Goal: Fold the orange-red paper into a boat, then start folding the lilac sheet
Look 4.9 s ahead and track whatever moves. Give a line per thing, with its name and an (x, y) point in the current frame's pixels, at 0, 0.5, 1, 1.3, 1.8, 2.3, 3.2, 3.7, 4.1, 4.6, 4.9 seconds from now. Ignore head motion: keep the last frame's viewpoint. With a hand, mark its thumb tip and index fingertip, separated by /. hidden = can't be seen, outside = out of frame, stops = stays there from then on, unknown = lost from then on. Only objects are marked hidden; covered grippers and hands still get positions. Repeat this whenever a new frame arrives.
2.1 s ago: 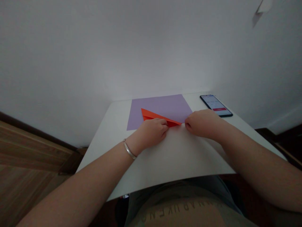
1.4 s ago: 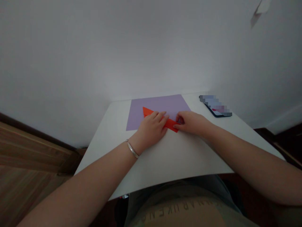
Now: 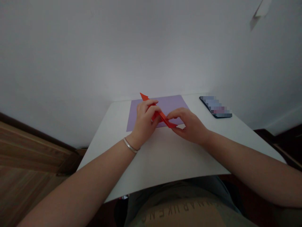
orange-red folded paper: (159, 113) (168, 118) (171, 118) (171, 118) (171, 119) (171, 119) (170, 118) (170, 118) (168, 111) stops
left hand: (159, 114)/(160, 112) (164, 122)/(165, 123) (165, 132)/(172, 129) (166, 136)/(172, 128) (164, 137)/(173, 126) (165, 140)/(171, 127) (167, 134)/(168, 122) (168, 129)/(170, 111) (170, 119)/(166, 101) (171, 120)/(167, 106) (171, 121)/(168, 106)
right hand: (172, 124)/(168, 121) (172, 127)/(168, 130) (172, 133)/(170, 135) (171, 132)/(172, 134) (172, 129)/(171, 130) (173, 138)/(168, 140) (177, 123)/(176, 116) (172, 123)/(170, 111) (167, 121)/(166, 101) (168, 119)/(165, 104) (169, 117)/(167, 102)

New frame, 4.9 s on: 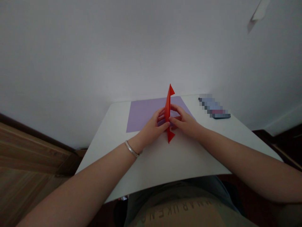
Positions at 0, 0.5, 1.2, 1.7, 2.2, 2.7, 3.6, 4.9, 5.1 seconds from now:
orange-red folded paper: (168, 113) (167, 113) (171, 113) (167, 117) (168, 123) (168, 125) (170, 127) (168, 127) (166, 125)
left hand: (171, 123)/(168, 108) (171, 122)/(167, 108) (167, 124)/(164, 105) (163, 122)/(166, 107) (153, 120)/(161, 114) (155, 123)/(163, 118) (157, 124)/(164, 118) (155, 123)/(162, 116) (153, 123)/(160, 116)
right hand: (168, 118)/(167, 104) (167, 119)/(167, 104) (174, 117)/(167, 104) (172, 119)/(170, 112) (180, 120)/(180, 116) (181, 122)/(179, 122) (177, 123)/(168, 116) (178, 122)/(172, 118) (179, 123)/(175, 124)

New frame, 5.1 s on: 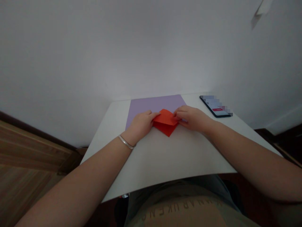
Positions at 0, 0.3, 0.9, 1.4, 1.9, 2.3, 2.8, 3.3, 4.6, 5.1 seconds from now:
left hand: (153, 120)/(160, 114) (153, 120)/(159, 115) (154, 121)/(159, 115) (154, 122)/(159, 116) (160, 125)/(162, 116) (165, 124)/(162, 112) (165, 123)/(164, 112) (166, 123)/(161, 109) (160, 109)/(157, 118) (161, 115)/(161, 111)
right hand: (179, 120)/(174, 121) (178, 123)/(170, 123) (173, 128)/(167, 127) (177, 131)/(170, 133) (170, 128)/(164, 116) (167, 125)/(162, 112) (170, 121)/(170, 114) (171, 117)/(170, 111) (168, 111)/(169, 117) (176, 110)/(179, 115)

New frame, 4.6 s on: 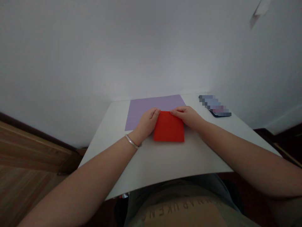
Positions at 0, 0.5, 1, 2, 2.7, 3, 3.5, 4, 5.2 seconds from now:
left hand: (160, 110)/(158, 118) (162, 116)/(161, 111) (156, 118)/(160, 114) (167, 130)/(167, 116) (167, 138)/(164, 117) (168, 138)/(167, 118) (163, 128)/(167, 121) (164, 129)/(168, 120) (165, 130)/(169, 126)
right hand: (169, 112)/(169, 117) (176, 110)/(179, 116) (178, 118)/(176, 115) (170, 125)/(166, 113) (177, 129)/(171, 121) (175, 130)/(172, 127) (171, 123)/(165, 117) (169, 121)/(163, 116) (176, 130)/(176, 128)

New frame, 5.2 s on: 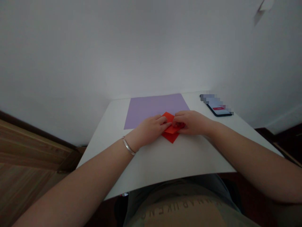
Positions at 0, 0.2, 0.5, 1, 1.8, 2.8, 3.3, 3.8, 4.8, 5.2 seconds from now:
left hand: (165, 130)/(170, 126) (167, 132)/(168, 128) (168, 132)/(170, 128) (168, 131)/(170, 128) (164, 120)/(161, 125) (161, 122)/(159, 125) stops
right hand: (177, 129)/(177, 128) (176, 131)/(178, 130) (177, 131)/(174, 131) (176, 132)/(172, 132) (179, 121)/(179, 123) (185, 123)/(185, 125) (171, 123)/(174, 125) (169, 126)/(173, 126) (169, 126)/(173, 126) (170, 123)/(172, 124)

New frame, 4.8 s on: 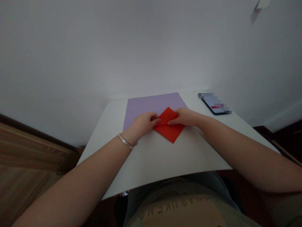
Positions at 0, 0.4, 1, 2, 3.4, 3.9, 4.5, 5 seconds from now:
left hand: (160, 120)/(158, 123) (158, 122)/(157, 124) (155, 126)/(150, 129) (155, 124)/(150, 127) (159, 121)/(159, 105) (159, 121)/(163, 105) (163, 124)/(168, 114) (162, 123)/(164, 107)
right hand: (168, 124)/(172, 124) (168, 122)/(170, 123) (169, 121)/(171, 122) (168, 120)/(171, 122) (166, 120)/(170, 122) (176, 121)/(181, 124) (178, 121)/(183, 123) (181, 121)/(181, 120)

